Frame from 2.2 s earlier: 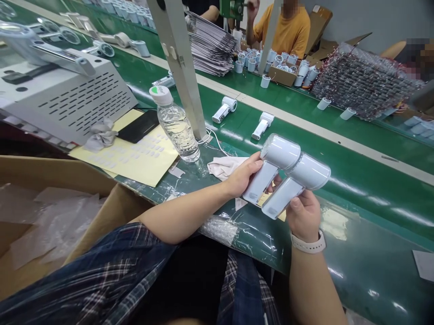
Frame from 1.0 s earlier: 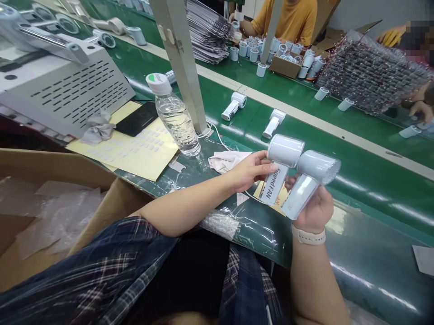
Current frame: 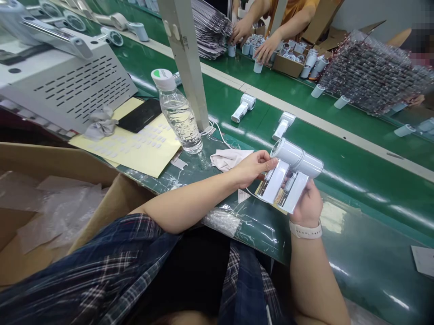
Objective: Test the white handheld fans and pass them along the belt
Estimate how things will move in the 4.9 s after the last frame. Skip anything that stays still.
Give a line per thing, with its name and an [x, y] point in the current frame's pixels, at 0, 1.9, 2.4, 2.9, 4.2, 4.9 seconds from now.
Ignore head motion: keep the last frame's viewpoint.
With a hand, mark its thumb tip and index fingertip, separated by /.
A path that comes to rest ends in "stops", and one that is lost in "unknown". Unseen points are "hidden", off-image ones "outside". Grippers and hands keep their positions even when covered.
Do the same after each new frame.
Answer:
white handheld fan: [280, 169] hidden [219, 167] [167, 236] [412, 260] [412, 260]
white handheld fan: [301, 181] hidden [312, 209] hidden outside hidden
left hand: [286, 159]/[267, 162] [145, 218]/[185, 127] [225, 145]/[213, 116] [212, 156]/[217, 124] [278, 194]/[288, 184] [266, 146]/[268, 148]

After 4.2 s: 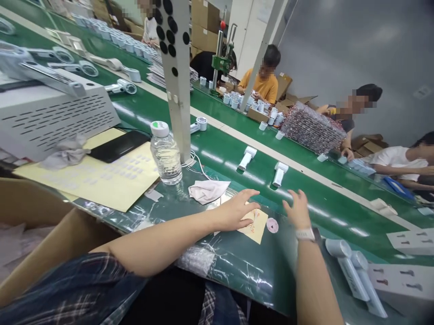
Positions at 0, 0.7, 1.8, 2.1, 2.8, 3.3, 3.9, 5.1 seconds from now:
white handheld fan: [247, 158] hidden [212, 181] [211, 180] [213, 183] [212, 182] [206, 183] [250, 197]
white handheld fan: [279, 174] hidden [236, 178] [233, 177] [232, 178] [231, 177] [235, 175] [251, 209]
white charging cable: [202, 172] [202, 172] [206, 241] [213, 239] [216, 234] [216, 235] [220, 230] [227, 229]
left hand: [251, 222]/[259, 211] [240, 178]/[242, 179] [217, 163]/[236, 179] [215, 164]/[235, 180] [219, 172]/[236, 184] [218, 169]/[235, 183] [212, 166]/[234, 183] [248, 201]/[252, 189]

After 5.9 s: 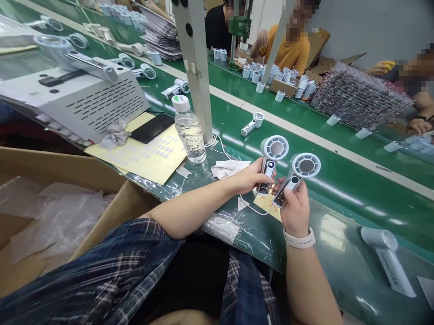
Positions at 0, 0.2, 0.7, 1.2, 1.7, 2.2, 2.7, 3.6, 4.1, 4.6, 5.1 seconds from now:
white handheld fan: [271, 162] [272, 161] [272, 163] [270, 162] [272, 164] [271, 162] [272, 168] [266, 171] [274, 172] stops
white handheld fan: [298, 177] [298, 176] [298, 177] [292, 179] [290, 181] [294, 180] [293, 181] [293, 188] [301, 184] [297, 184] [293, 186]
left hand: [275, 182]/[273, 165] [276, 182]/[273, 166] [276, 183]/[273, 167] [274, 175]/[270, 166] [276, 177]/[273, 166] [273, 176]/[271, 165] [273, 165]/[268, 165] [274, 174]/[270, 168] [274, 173]/[273, 164] [275, 169]/[266, 167] [276, 166]/[269, 166]
right hand: [286, 187]/[291, 179] [285, 188]/[290, 178] [285, 187]/[290, 179] [284, 186]/[286, 181] [283, 187]/[288, 177] [284, 186]/[287, 180] [304, 179]/[287, 177] [302, 184]/[288, 187] [309, 186]/[304, 177] [298, 181]/[294, 174] [301, 185]/[295, 175]

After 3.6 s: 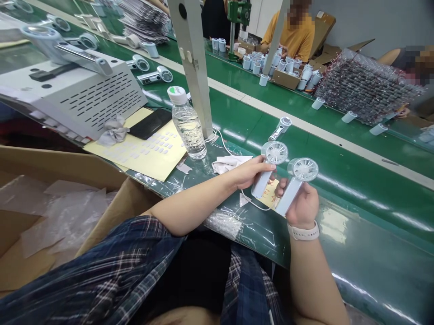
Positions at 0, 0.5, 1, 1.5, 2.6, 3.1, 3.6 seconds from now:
white handheld fan: [269, 166] [277, 167] [278, 167] [277, 166] [276, 177] [274, 171] [234, 180]
white handheld fan: [297, 183] [305, 179] [300, 179] [297, 181] [305, 194] [302, 186] [338, 258]
left hand: [277, 169]/[273, 163] [277, 168]/[276, 159] [278, 163]/[269, 161] [279, 161]/[272, 161] [280, 175]/[277, 171] [276, 197]/[283, 164] [245, 155]/[235, 138]
right hand: [306, 179]/[291, 182] [314, 181]/[308, 172] [302, 176]/[298, 169] [305, 180]/[298, 170] [281, 197]/[313, 180] [279, 201]/[324, 174] [337, 227]/[344, 208]

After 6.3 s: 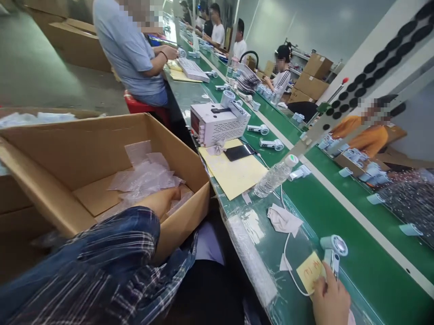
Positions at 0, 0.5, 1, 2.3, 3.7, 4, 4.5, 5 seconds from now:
white handheld fan: [333, 255] [333, 259] [336, 262] [335, 266] [294, 288] [294, 285] stops
translucent plastic sheet: hidden [204, 171] [329, 259] [274, 236] stops
right hand: [324, 276]/[322, 259] [317, 277]/[318, 261] [316, 280]/[316, 262] [328, 285]/[326, 268] [296, 312]/[296, 290] stops

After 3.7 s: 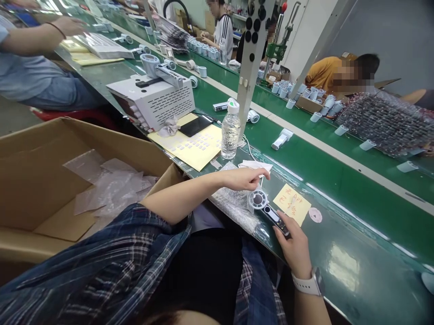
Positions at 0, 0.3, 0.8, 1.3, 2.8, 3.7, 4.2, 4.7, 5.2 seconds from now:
white handheld fan: [268, 210] [268, 209] [269, 209] [269, 208] [267, 209] [275, 203] [267, 202] [265, 204] [251, 191]
translucent plastic sheet: [231, 178] [231, 178] [231, 178] [231, 178] [251, 168] [268, 171] [253, 170] stops
left hand: [253, 187]/[268, 182] [247, 188]/[251, 189] [254, 195]/[250, 193] [255, 195]/[250, 194] [256, 202]/[256, 204] [264, 182]/[265, 179] [258, 177]/[255, 180] [253, 184]/[247, 185] [258, 182]/[249, 185]
right hand: [276, 226]/[275, 213] [277, 225]/[276, 214] [277, 225]/[277, 213] [277, 224]/[277, 212] [269, 225]/[273, 212] [277, 224]/[282, 215] [270, 221]/[273, 213] [271, 221]/[274, 212] [254, 182]/[252, 185]

